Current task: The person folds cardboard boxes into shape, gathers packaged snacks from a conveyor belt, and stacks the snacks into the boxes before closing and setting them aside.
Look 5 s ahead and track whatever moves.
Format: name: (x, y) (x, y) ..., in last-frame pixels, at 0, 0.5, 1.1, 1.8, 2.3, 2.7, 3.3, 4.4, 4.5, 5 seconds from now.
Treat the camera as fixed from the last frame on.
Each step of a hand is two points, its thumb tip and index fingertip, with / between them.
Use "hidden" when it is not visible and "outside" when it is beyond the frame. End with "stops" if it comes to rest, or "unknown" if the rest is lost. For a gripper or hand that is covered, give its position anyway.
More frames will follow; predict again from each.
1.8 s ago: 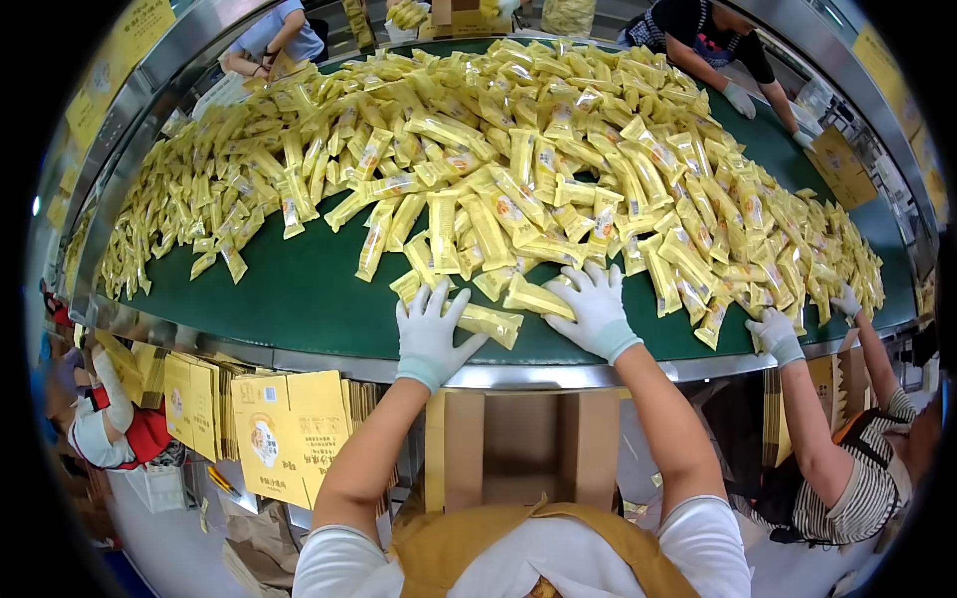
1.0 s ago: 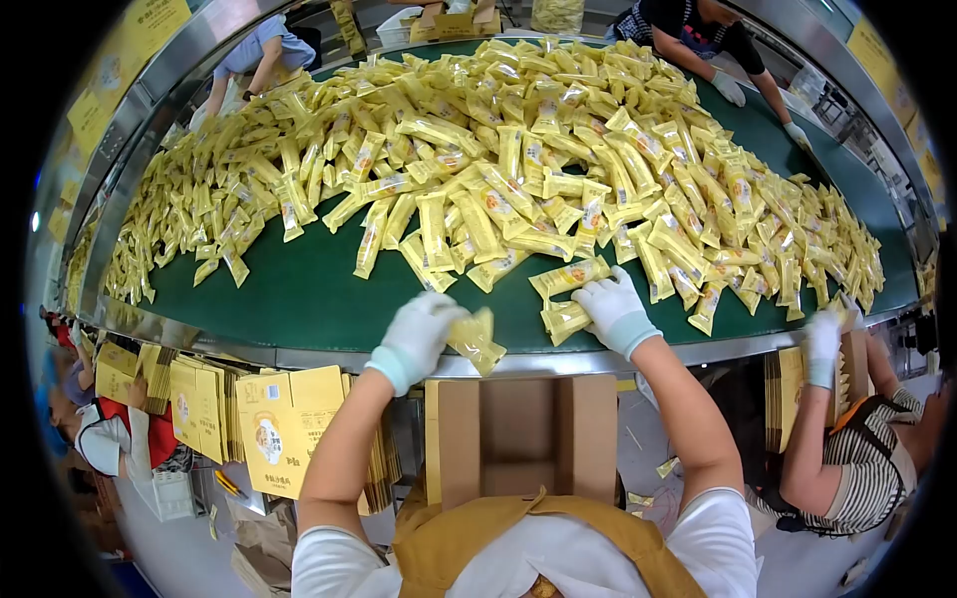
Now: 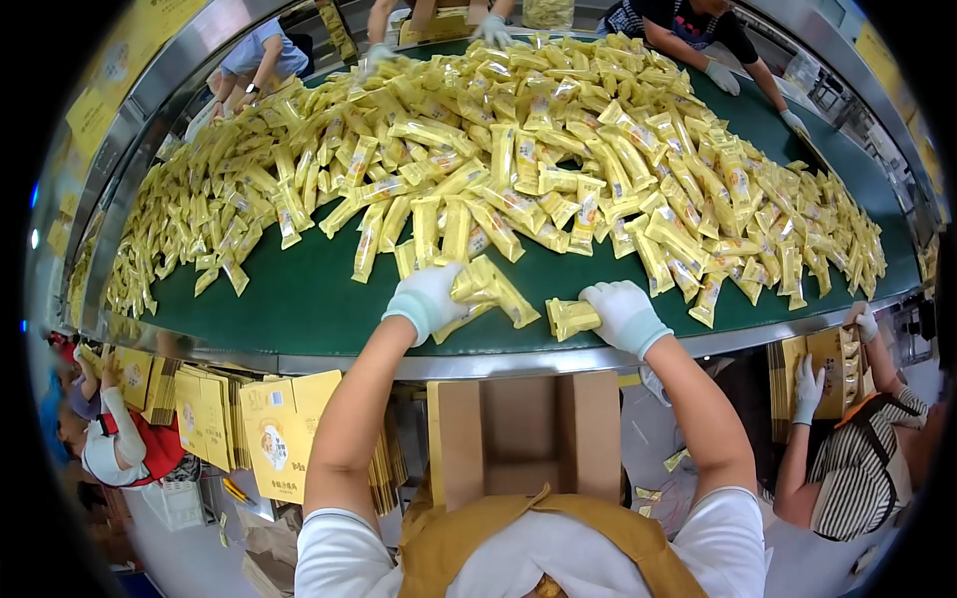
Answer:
bunch of yellow snack packs: (467, 293) (480, 290) (461, 318) (447, 212) (478, 302) (465, 304) (437, 380) (522, 408) stops
bunch of yellow snack packs: (577, 315) (578, 311) (597, 310) (492, 335) (581, 320) (585, 311) (531, 473) (527, 465) stops
left hand: (467, 313)/(457, 276) (461, 303)/(468, 285) (462, 356)/(445, 282) (463, 214)/(468, 220) (489, 339)/(461, 282) (481, 337)/(438, 270) (383, 398)/(456, 326) (532, 455)/(556, 409) (513, 447)/(542, 419) (450, 313)/(415, 252)
right hand: (592, 317)/(588, 304) (599, 309)/(591, 297) (599, 340)/(611, 274) (511, 371)/(509, 318) (582, 356)/(588, 306) (584, 350)/(609, 271) (554, 477)/(515, 432) (562, 466)/(548, 462) (665, 343)/(650, 342) (680, 239)/(715, 225)

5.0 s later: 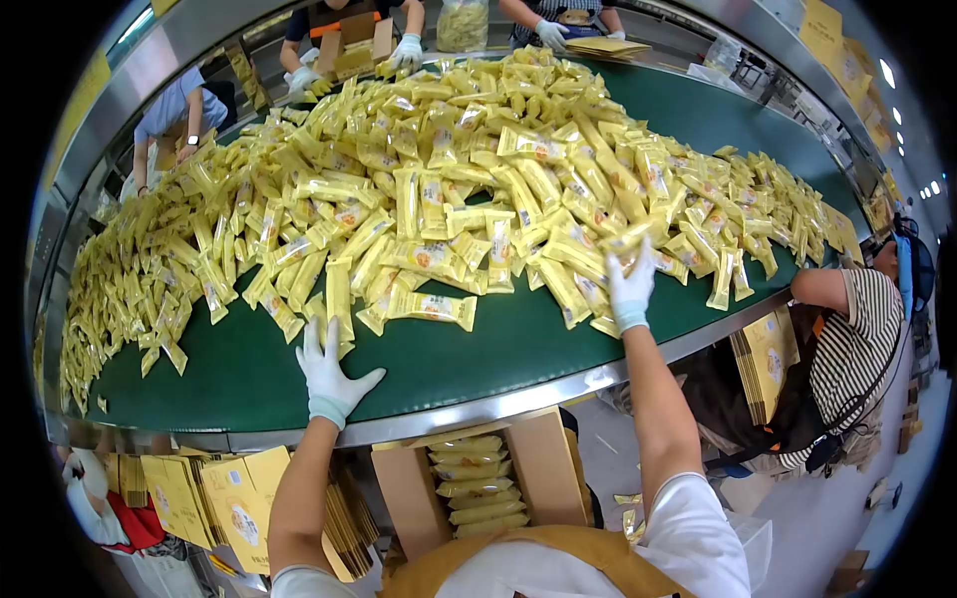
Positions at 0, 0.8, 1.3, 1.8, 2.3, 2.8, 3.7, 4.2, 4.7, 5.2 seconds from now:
bunch of yellow snack packs: hidden (353, 345) (372, 354) (371, 367) (431, 342) (399, 376) (356, 364) (357, 362) (356, 355) (410, 380)
bunch of yellow snack packs: hidden (552, 294) (510, 351) (569, 332) (523, 328) (445, 383) (518, 329) (516, 345) (518, 333) (518, 350)
left hand: (377, 373)/(332, 318) (398, 379)/(373, 336) (414, 406)/(412, 374) (387, 390)/(376, 376) (448, 366)/(421, 334) (423, 399)/(409, 372) (344, 387)/(341, 359) (340, 360)/(343, 349) (335, 367)/(338, 347) (412, 397)/(399, 357)
right hand: (606, 256)/(642, 234) (542, 300)/(563, 264) (519, 377)/(511, 343) (567, 344)/(574, 314) (536, 347)/(543, 321) (470, 385)/(461, 370) (545, 331)/(534, 308) (544, 335)/(537, 322) (544, 335)/(535, 315) (526, 372)/(535, 322)

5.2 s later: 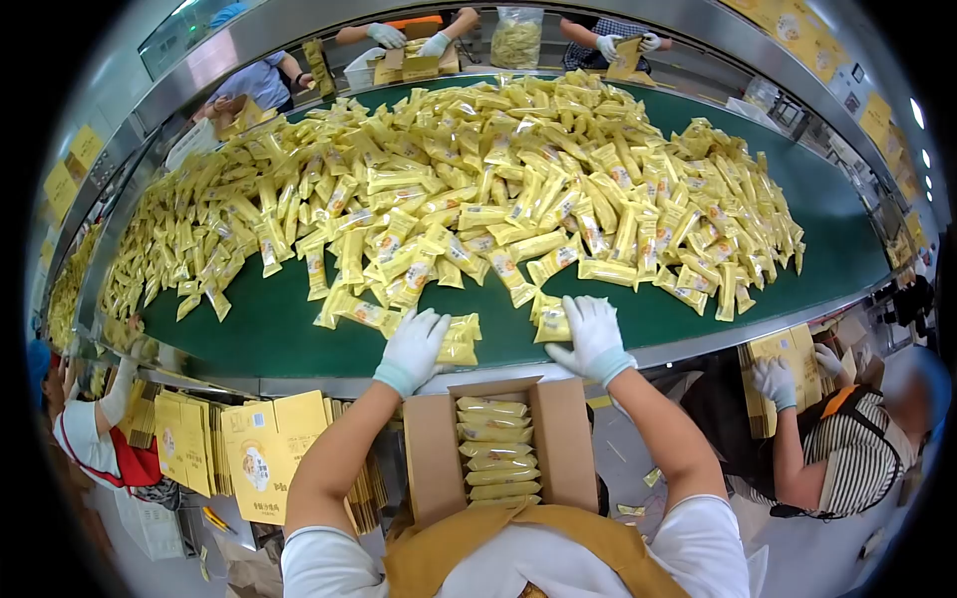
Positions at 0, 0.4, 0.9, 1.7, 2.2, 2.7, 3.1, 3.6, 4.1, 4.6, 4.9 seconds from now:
bunch of yellow snack packs: (453, 339) (451, 346) (435, 280) (452, 330) (390, 349) (454, 398) (502, 428) (496, 423) stops
bunch of yellow snack packs: (553, 318) (564, 321) (603, 279) (592, 309) (495, 479) (494, 489) (494, 494) (504, 477) stops
bunch of yellow snack packs: hidden hidden hidden hidden hidden hidden hidden hidden (374, 289) (381, 335) (366, 315)
bunch of yellow snack packs: hidden hidden hidden hidden hidden hidden hidden hidden (523, 261) (572, 334) (611, 287)
left hand: (452, 357)/(446, 317) (455, 369)/(446, 311) (455, 302)/(418, 264) (465, 361)/(434, 289) (318, 331)/(395, 298) (402, 376)/(465, 353) (504, 431)/(518, 391) (467, 439)/(484, 419) (428, 307)/(403, 279) (391, 332)/(367, 309) (374, 333)/(358, 302)
right hand: (556, 344)/(568, 300) (568, 353)/(583, 307) (595, 308)/(617, 278) (574, 311)/(586, 284) (519, 500)/(483, 436) (505, 508)/(482, 466) (504, 509)/(490, 466) (534, 436)/(521, 419) (496, 287)/(509, 251) (579, 355)/(572, 334) (597, 290)/(619, 280)

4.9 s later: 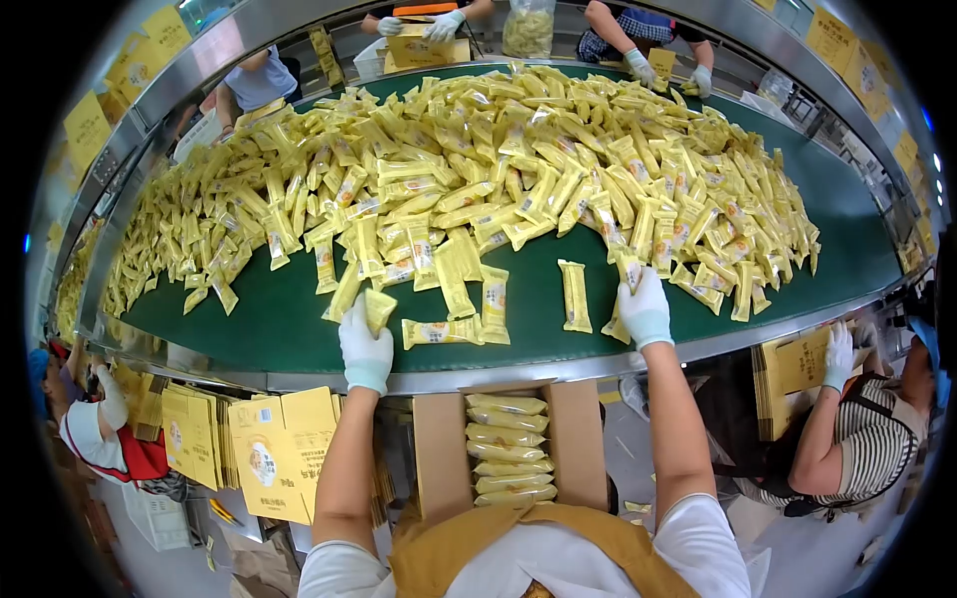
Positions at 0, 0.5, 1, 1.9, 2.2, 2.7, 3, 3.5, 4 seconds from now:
yellow cardboard box: (510, 448) (510, 448) (510, 448) (510, 448) (510, 448) (510, 448) (511, 447) (542, 419) (508, 223)
bunch of yellow snack packs: (375, 309) (445, 325) (420, 317) (410, 320) (510, 403) (505, 424) (507, 416) hidden hidden
bunch of yellow snack packs: (628, 284) (601, 272) (599, 290) (560, 404) (503, 492) (530, 495) (530, 495) hidden hidden
left hand: (384, 329)/(367, 297) (461, 350)/(462, 313) (426, 330)/(415, 310) (420, 355)/(393, 299) (494, 447)/(490, 371) (528, 523)/(537, 460) (534, 518)/(538, 453) (470, 463)/(452, 423) (451, 334)/(344, 255)
right hand: (614, 287)/(635, 277) (585, 292)/(612, 278) (613, 294)/(613, 284) (572, 432)/(574, 385) (508, 508)/(493, 493) (562, 451)/(582, 449) (523, 390)/(547, 380) (625, 391)/(627, 383) (704, 268)/(667, 245)

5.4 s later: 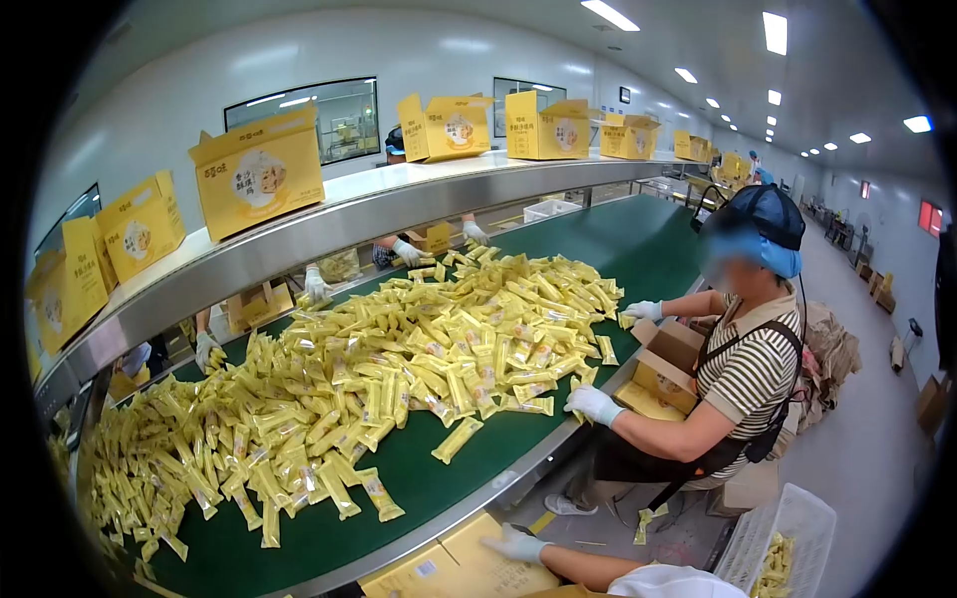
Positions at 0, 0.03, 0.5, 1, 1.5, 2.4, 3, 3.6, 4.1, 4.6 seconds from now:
yellow cardboard box: (456, 568) (457, 568) (455, 582) (498, 565) (495, 571) (458, 572) stops
left hand: (396, 593)/outside (396, 591)/(373, 597) outside/(366, 592) outside outside (453, 581)/(435, 575) (442, 572)/(430, 546) (497, 587)/(439, 532) (488, 595)/(436, 534) (391, 585)/(411, 558)
right hand: (479, 538)/(504, 530) (478, 538)/(503, 532) (512, 519)/(516, 511) (517, 498)/(519, 478) (531, 518)/(540, 501) (471, 573)/(483, 499) (456, 565)/(450, 529) (461, 555)/(457, 539) (459, 550)/(455, 536) (491, 528)/(500, 499)

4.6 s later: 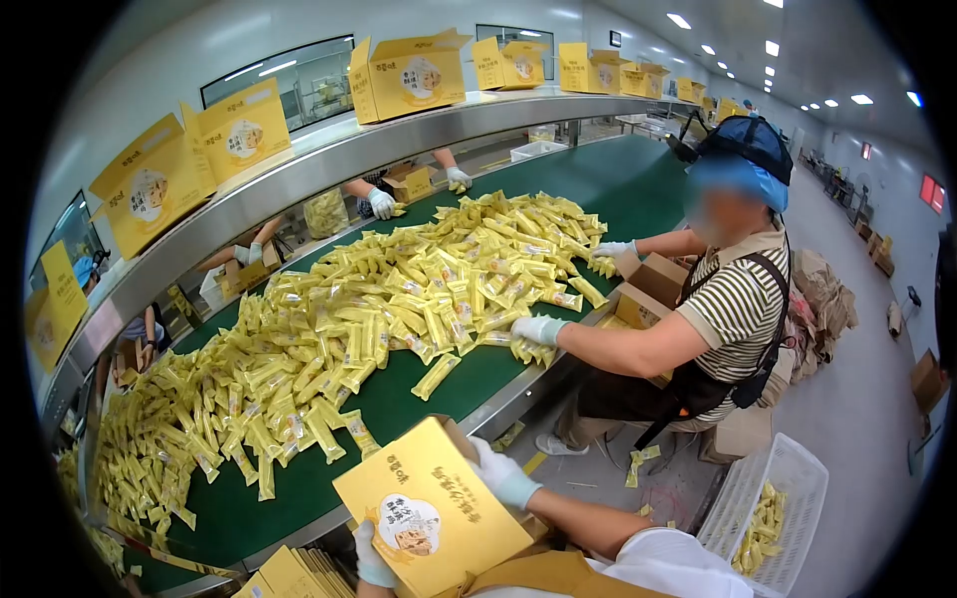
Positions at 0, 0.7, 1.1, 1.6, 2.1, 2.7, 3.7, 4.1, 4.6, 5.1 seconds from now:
yellow cardboard box: (431, 511) (435, 532) (428, 516) (445, 527) stops
bunch of yellow snack packs: hidden hidden hidden hidden (323, 419) (334, 460) (313, 439) (321, 452) (329, 471) (335, 428)
bunch of yellow snack packs: hidden hidden hidden hidden (443, 340) (409, 423) (369, 464) (408, 421) (419, 388) (424, 399)
left hand: (364, 522)/(387, 496) (394, 541)/(387, 528) (383, 549)/(383, 541) (311, 462)/(287, 440) (331, 415)/(308, 400) (347, 472)/(322, 449) (311, 452)/(305, 432) (339, 474)/(306, 441) (340, 492)/(317, 462) (345, 454)/(326, 423)
right hand: (463, 463)/(473, 434) (423, 511)/(418, 462) (457, 482)/(457, 442) (439, 374)/(442, 348) (416, 348)/(437, 320) (415, 423)/(420, 406) (373, 447)/(372, 450) (423, 424)/(408, 403) (438, 402)/(416, 372) (444, 420)/(429, 388)

